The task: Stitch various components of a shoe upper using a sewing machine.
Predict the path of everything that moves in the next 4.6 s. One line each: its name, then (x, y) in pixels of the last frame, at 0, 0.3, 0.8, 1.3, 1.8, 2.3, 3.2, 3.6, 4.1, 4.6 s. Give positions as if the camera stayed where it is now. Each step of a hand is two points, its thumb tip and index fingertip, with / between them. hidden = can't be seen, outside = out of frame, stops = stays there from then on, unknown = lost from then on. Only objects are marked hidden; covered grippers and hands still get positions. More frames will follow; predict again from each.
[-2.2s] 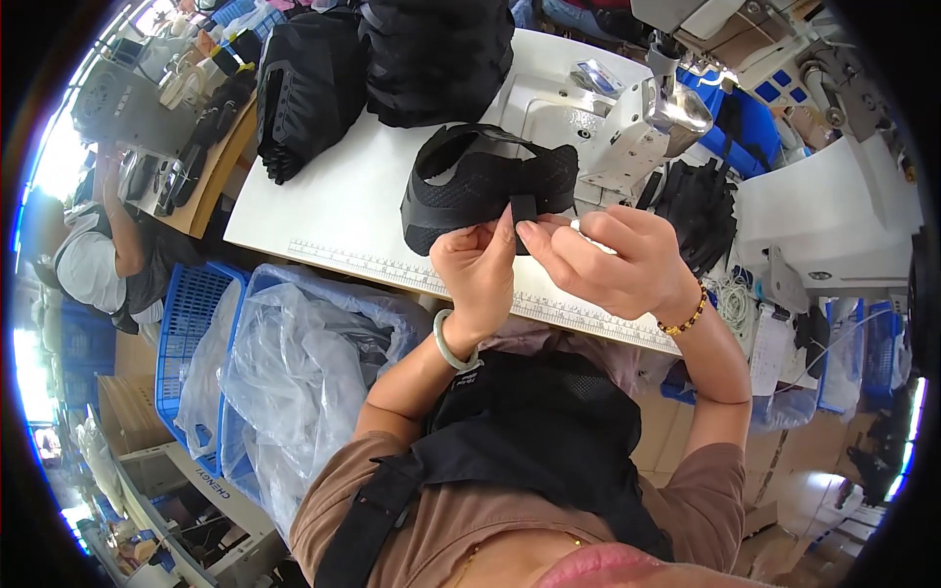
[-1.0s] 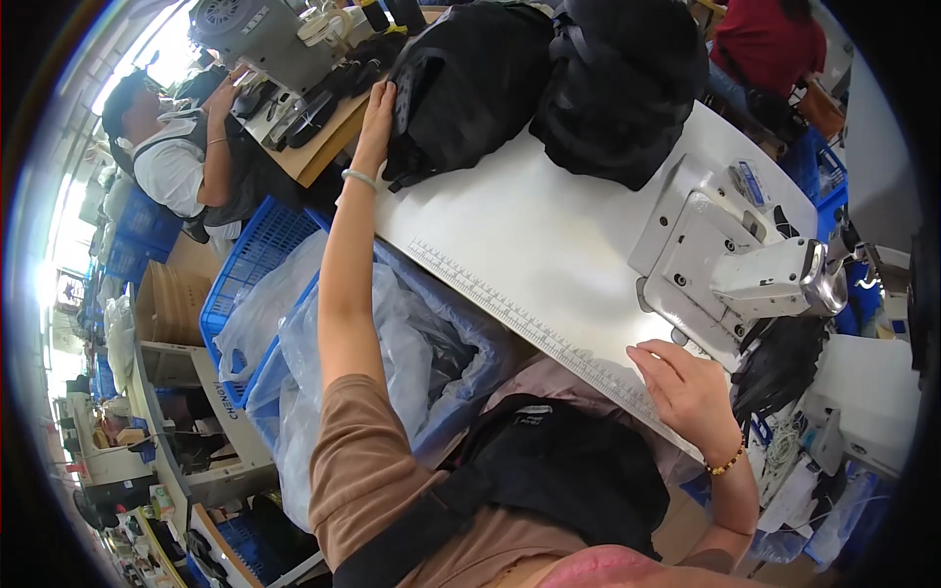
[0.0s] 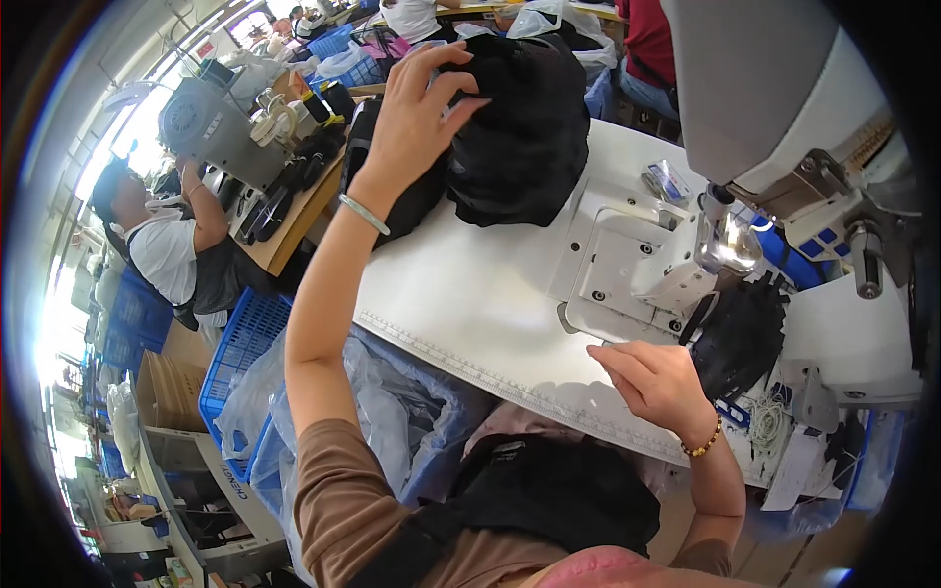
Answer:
black shoe upper: (515, 96) (503, 64) (495, 284) (664, 246) (663, 275) (665, 267) stops
short black webbing strip: hidden hidden hidden hidden hidden hidden (663, 360) (671, 383) (665, 366) (657, 365)
left hand: (477, 92)/(467, 78) (444, 16)/(434, 4) (494, 250)/(490, 238) (688, 194)/(688, 184) (662, 224)/(663, 203) (659, 342)/(660, 326) (634, 344)/(644, 334) (642, 367)/(675, 359) (655, 365)/(664, 349) (649, 361)/(656, 349)
right hand: (612, 369)/(598, 350) (605, 364)/(595, 349) (626, 391)/(608, 302) (701, 280)/(686, 282) (743, 287)/(729, 280) (725, 318)/(730, 307) (677, 369)/(675, 361) (683, 397)/(678, 390) (669, 372)/(674, 365) (666, 364)/(668, 354)

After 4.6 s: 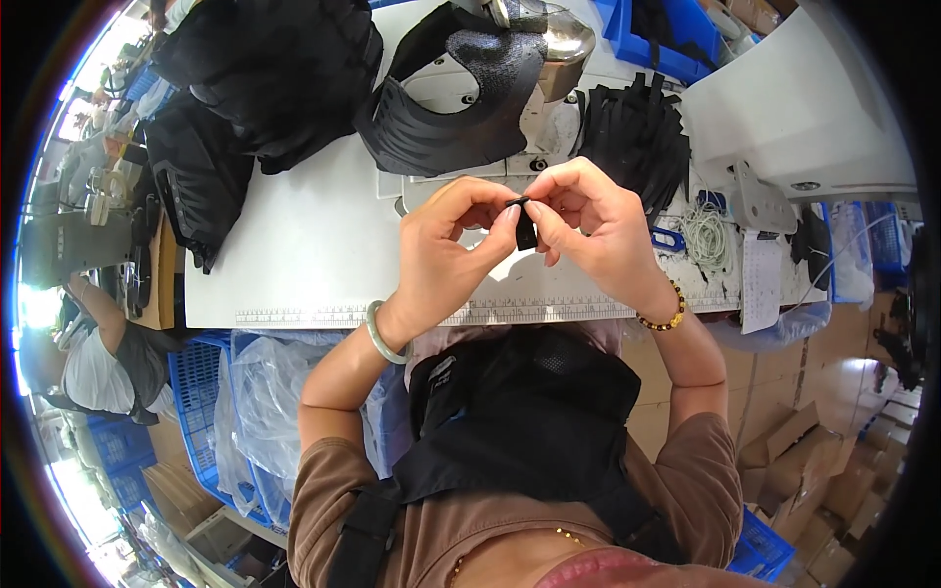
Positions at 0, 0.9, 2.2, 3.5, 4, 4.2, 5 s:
black shoe upper: (470, 106) (470, 106) (470, 142) (469, 125) (467, 125) (466, 123) (472, 118)
short black webbing strip: (523, 218) (529, 220) (500, 54) (504, 62) (512, 57) (513, 54) hidden
left hand: (514, 217)/(515, 201) (507, 213)/(512, 211) (463, 50)/(468, 63) (491, 43)/(487, 60) (480, 36)/(492, 43) (481, 37)/(488, 41) (475, 21)/(481, 30)
right hand: (532, 212)/(531, 200) (552, 216)/(538, 168) (519, 119)/(541, 104) (515, 141)/(524, 66) (515, 126)/(525, 56) (514, 121)/(525, 53) (533, 106)/(563, 82)

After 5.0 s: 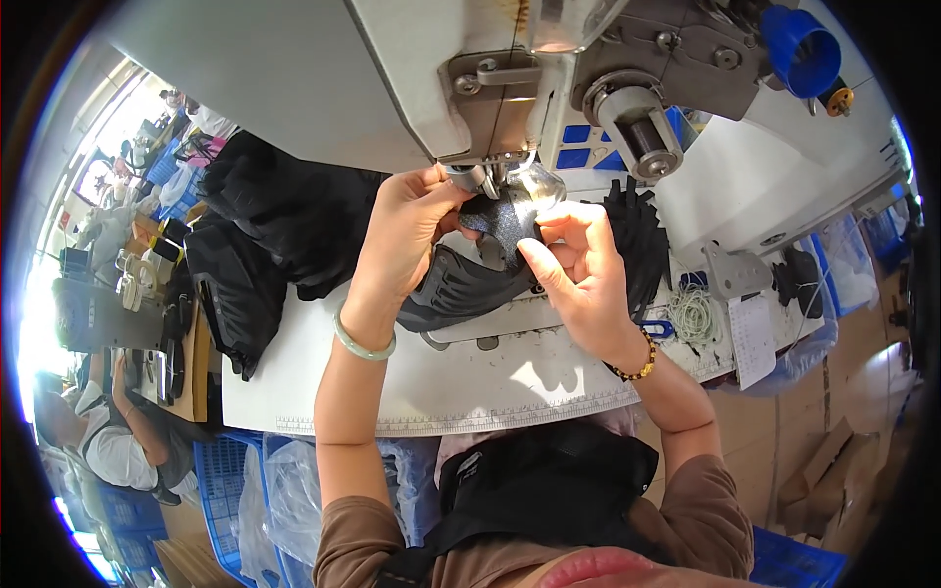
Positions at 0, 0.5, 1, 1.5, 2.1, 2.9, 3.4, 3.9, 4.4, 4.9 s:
black shoe upper: (478, 265) (488, 268) (490, 280) (401, 356) (381, 364) (399, 372) (403, 352) (392, 372) (358, 387) (228, 341)
short black webbing strip: hidden hidden hidden (416, 338) (411, 339) (448, 384) (436, 412) (429, 419) (426, 464) hidden
left hand: (471, 179)/(477, 187) (474, 199)/(480, 203) (468, 195)/(474, 204) (334, 325)/(319, 304) (423, 367)/(441, 348) (433, 376)/(448, 364) (416, 415)/(449, 414) (417, 402)/(441, 401) (315, 394)/(328, 375) (209, 360)/(211, 354)
right hand: (524, 250)/(545, 224) (526, 263)/(546, 246) (553, 249)/(561, 235) (454, 353)/(459, 334) (427, 355)/(411, 322) (473, 391)/(439, 398) (448, 397)/(436, 389) (449, 388)/(447, 382) (452, 448)/(427, 443) (284, 426)/(273, 413)

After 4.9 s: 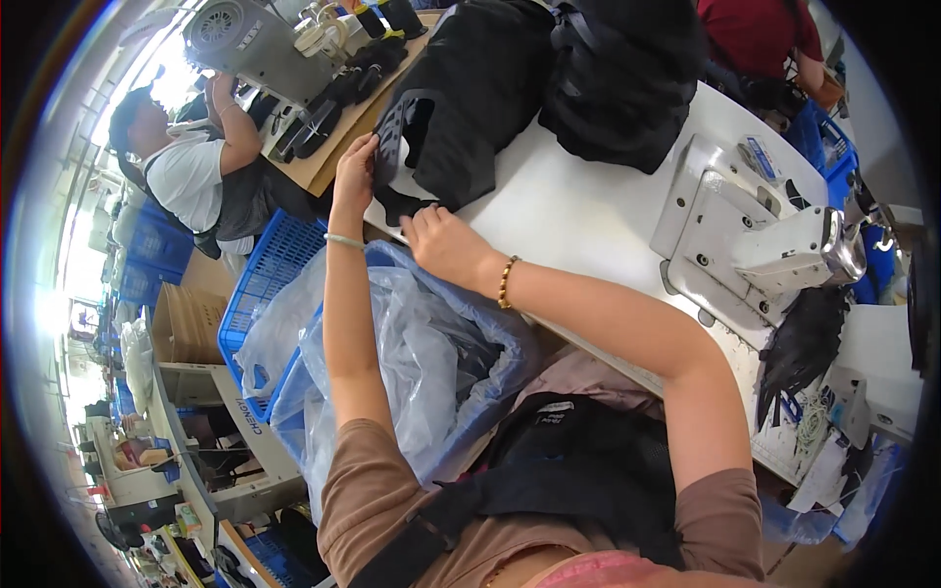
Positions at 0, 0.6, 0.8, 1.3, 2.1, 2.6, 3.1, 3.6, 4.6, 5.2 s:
black shoe upper: (448, 125) (527, 92) stops
black shoe upper: hidden (642, 36) (642, 36) (666, 32) (694, 267) (784, 249) (790, 251) stops
short black webbing strip: hidden hidden hidden hidden hidden hidden hidden hidden (811, 317) (781, 349)
left hand: (375, 136)/(380, 132) (394, 56)/(390, 52) (618, 35)/outside (628, 37)/(617, 1) (720, 239)/(719, 214) (805, 183)/(800, 197) (792, 239)/(802, 228) (739, 270)/(752, 266) (772, 357)/(804, 348) (771, 325)/(794, 319)
right hand: (425, 249)/(420, 229) (485, 270)/(475, 256) (560, 295)/(536, 266) (664, 335)/(656, 307) (759, 327)/(726, 289) (819, 279)/(799, 284) (820, 294)/(800, 288) (841, 288)/(852, 278) (821, 324)/(819, 315) (791, 351)/(786, 348)

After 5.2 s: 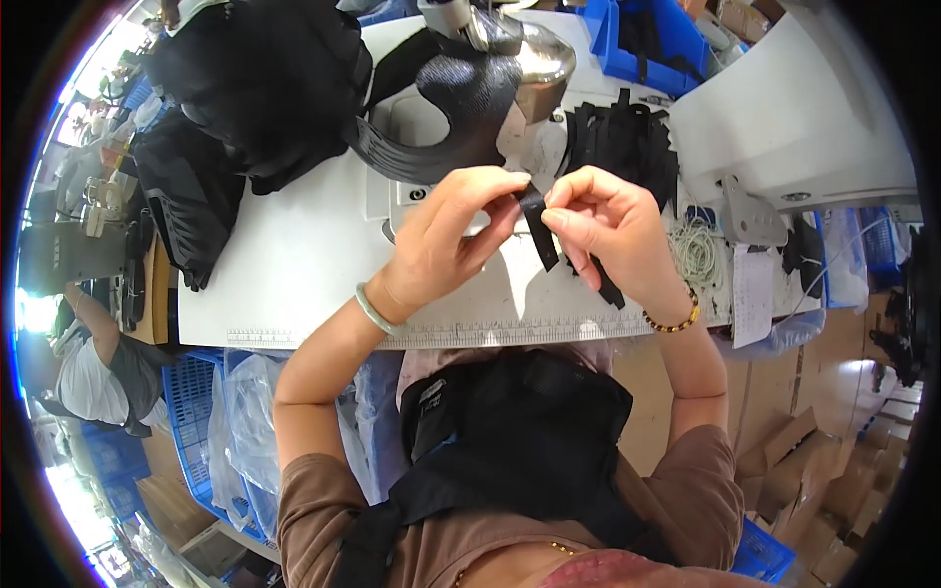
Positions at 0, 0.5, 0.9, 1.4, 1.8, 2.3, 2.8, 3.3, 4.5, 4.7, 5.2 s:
black shoe upper: (456, 115) (456, 115) (456, 115) (456, 115) (456, 115) (456, 115) (466, 146) (460, 141) (452, 133) (454, 133) (468, 146)
short black webbing strip: (538, 223) (524, 215) (521, 215) (517, 221) (528, 220) (406, 102) (482, 100) (483, 85) (488, 83) (492, 79) hidden
left hand: (509, 207)/(522, 183) (514, 213)/(518, 195) (512, 212)/(511, 199) (493, 217)/(496, 219) (506, 222)/(508, 226) (370, 111)/(383, 115) (445, 77)/(445, 93) (454, 74)/(438, 87) (458, 61)/(464, 65) (461, 61)/(467, 66) (454, 46)/(459, 56)
right hand: (552, 217)/(549, 216) (532, 212)/(535, 197) (527, 211)/(527, 190) (539, 219)/(547, 179) (541, 249)/(543, 205) (513, 137)/(536, 125) (505, 145)/(511, 94) (510, 153)/(502, 84) (505, 148)/(504, 76) (512, 129)/(509, 70) (522, 104)/(560, 101)

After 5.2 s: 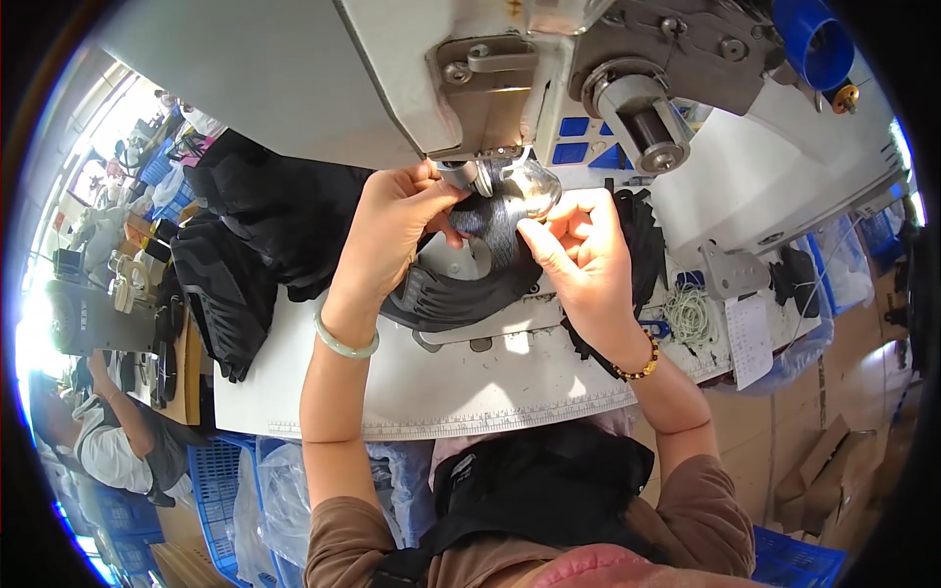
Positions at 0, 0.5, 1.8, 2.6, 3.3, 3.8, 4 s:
black shoe upper: (482, 268) (491, 264) (369, 374) (377, 384) (349, 371) (267, 373) (281, 413)
short black webbing strip: hidden hidden (395, 339) (394, 341) (393, 343) (321, 344) (294, 343)
left hand: (462, 181)/(467, 188) (462, 191)/(470, 199) (408, 372)/(423, 361) (447, 389)/(454, 380) (368, 380)/(372, 364) (267, 400)/(264, 380) (294, 375)/(309, 362)
right hand: (523, 230)/(553, 220) (537, 227)/(563, 220) (414, 354)/(398, 329) (447, 385)/(445, 362) (419, 376)/(394, 371) (496, 344)/(471, 329) (474, 377)/(441, 354)

